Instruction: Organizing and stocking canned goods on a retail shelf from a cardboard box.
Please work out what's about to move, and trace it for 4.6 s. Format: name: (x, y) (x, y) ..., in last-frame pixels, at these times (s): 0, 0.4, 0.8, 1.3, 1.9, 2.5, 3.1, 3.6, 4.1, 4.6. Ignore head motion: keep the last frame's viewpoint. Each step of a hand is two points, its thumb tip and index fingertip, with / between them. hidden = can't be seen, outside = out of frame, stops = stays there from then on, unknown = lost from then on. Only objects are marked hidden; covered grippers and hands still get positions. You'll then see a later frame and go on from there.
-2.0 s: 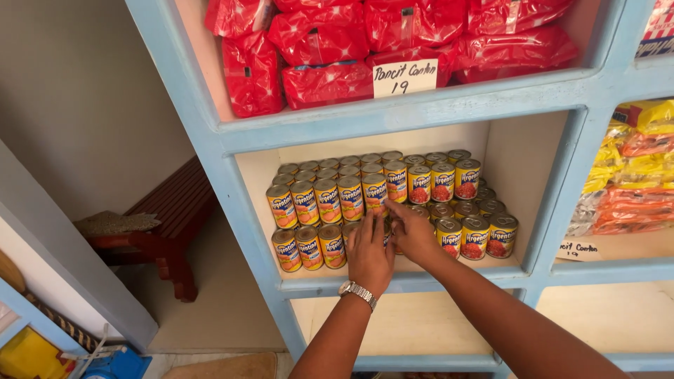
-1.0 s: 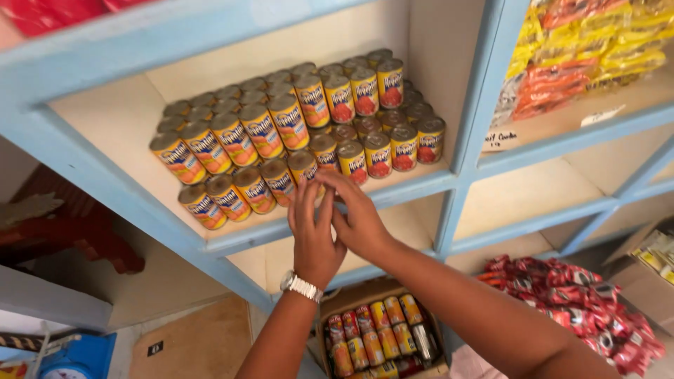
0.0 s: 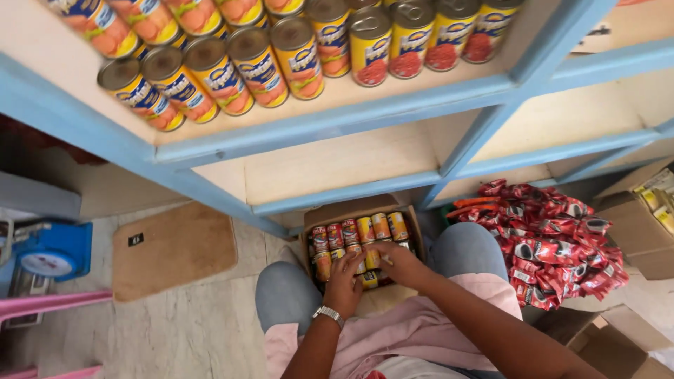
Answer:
yellow Argentina corned beef can: (381, 255) (381, 255) (381, 255) (381, 255) (383, 264) (367, 269) (364, 259) (363, 235) (363, 227) (358, 189)
left hand: (357, 280)/(365, 252) (346, 275)/(342, 259) (347, 275)/(344, 264) (347, 276)/(343, 264) (359, 277)/(354, 267) (364, 276)/(356, 267) (351, 262)/(346, 255) (351, 237)/(346, 227) (352, 234)/(351, 227) (354, 212)/(347, 205)
right hand: (377, 263)/(367, 246) (376, 250)/(371, 240) (389, 260)/(385, 246) (387, 268)/(378, 238) (388, 273)/(380, 248) (365, 255)/(374, 250) (373, 242)/(373, 246) (378, 230)/(374, 236) (377, 239)/(376, 223) (374, 214)/(374, 187)

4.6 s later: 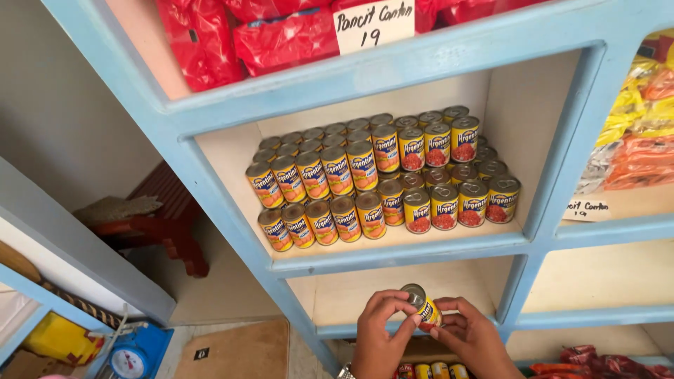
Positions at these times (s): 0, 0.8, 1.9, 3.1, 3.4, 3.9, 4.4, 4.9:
yellow Argentina corned beef can: (421, 307) (417, 212) (390, 170) (391, 170) (392, 167) (449, 169) (476, 161) (485, 147)
left hand: (415, 318)/(410, 311) (412, 212)/(408, 205) (388, 170)/(389, 161) (391, 177)/(392, 155) (392, 161)/(392, 160) (450, 160)/(447, 158) (477, 153)/(477, 151) (486, 143)/(484, 139)
right hand: (435, 333)/(435, 308) (422, 234)/(435, 209) (398, 191)/(408, 173) (417, 207)/(417, 183) (395, 190)/(404, 176) (448, 185)/(459, 161) (476, 191)/(486, 163) (474, 188)/(485, 158)

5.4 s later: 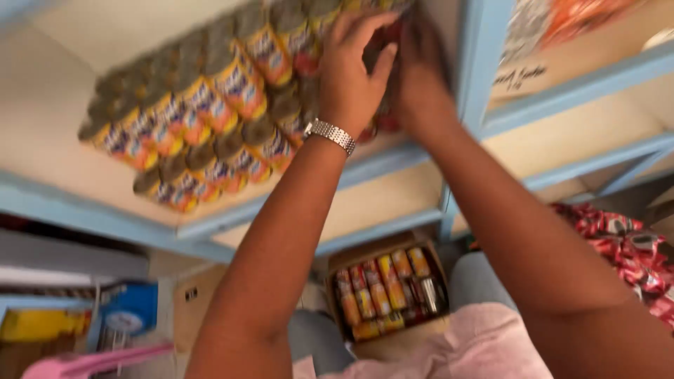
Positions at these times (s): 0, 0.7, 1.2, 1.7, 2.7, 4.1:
yellow Argentina corned beef can: (391, 323) (391, 323) (391, 323) (391, 323) (399, 323) (392, 301)
left hand: (388, 58)/(388, 27) (356, 282)/(362, 272) outside/(325, 376) unknown
right hand: (392, 71)/(404, 27) (386, 226)/(371, 212) (404, 289)/(395, 277) (389, 309)/(385, 298) (414, 331)/(411, 318) (399, 292)/(403, 293)

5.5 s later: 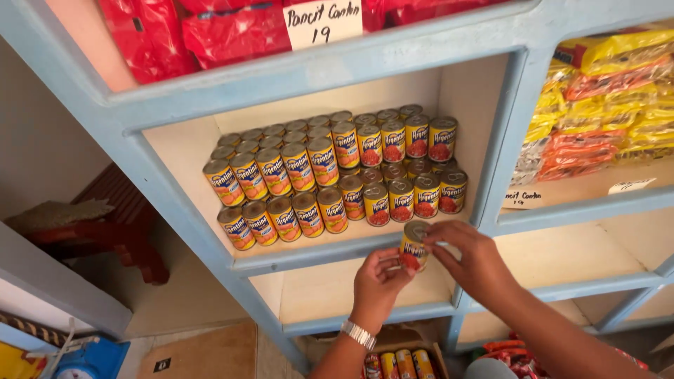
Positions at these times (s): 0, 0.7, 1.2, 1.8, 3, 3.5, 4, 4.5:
yellow Argentina corned beef can: (414, 246) (416, 163) (420, 158) (420, 151) hidden hidden hidden hidden
left hand: (410, 270)/(399, 253) (418, 186)/(403, 174) (421, 178)/(409, 172) (418, 173)/(407, 164) (366, 349)/(372, 337) outside outside outside
right hand: (431, 250)/(430, 238) (427, 158)/(426, 151) (426, 150)/(426, 147) (430, 143)/(428, 143) (416, 297)/(405, 286) outside outside outside

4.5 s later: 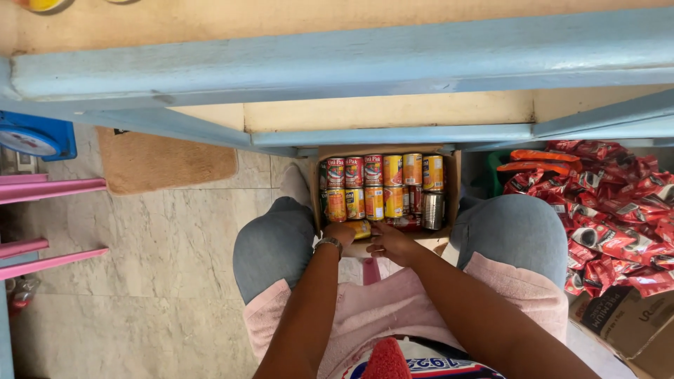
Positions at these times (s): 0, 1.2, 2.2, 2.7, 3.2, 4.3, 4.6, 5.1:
yellow Argentina corned beef can: (357, 230) (381, 214) (396, 211) (460, 245) outside hidden hidden hidden
left hand: (352, 231)/(352, 230) (373, 205)/(366, 200) (382, 198)/(374, 179) (419, 207)/(409, 173) (499, 202)/(479, 134) unknown
right hand: (371, 243)/(370, 225) (403, 207)/(403, 202) (421, 195)/(424, 195) (470, 205)/(478, 190) (610, 228)/(632, 205) unknown

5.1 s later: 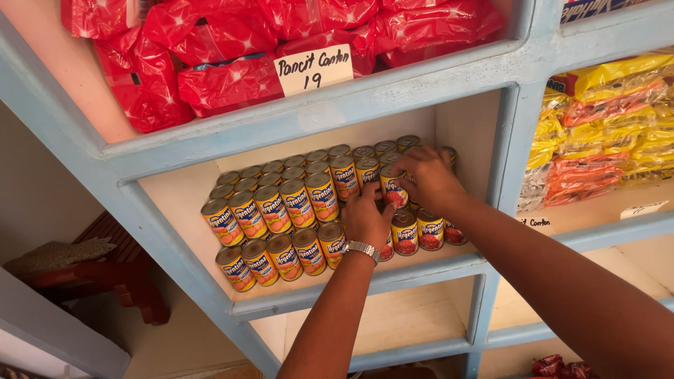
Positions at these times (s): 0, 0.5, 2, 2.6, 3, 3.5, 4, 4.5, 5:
yellow Argentina corned beef can: (394, 187) (384, 175) hidden hidden hidden hidden hidden hidden hidden
left hand: (394, 206)/(381, 187) (391, 284)/(389, 266) outside outside outside outside outside outside outside
right hand: (400, 183)/(397, 175) (399, 214)/(388, 202) outside outside outside outside outside outside outside

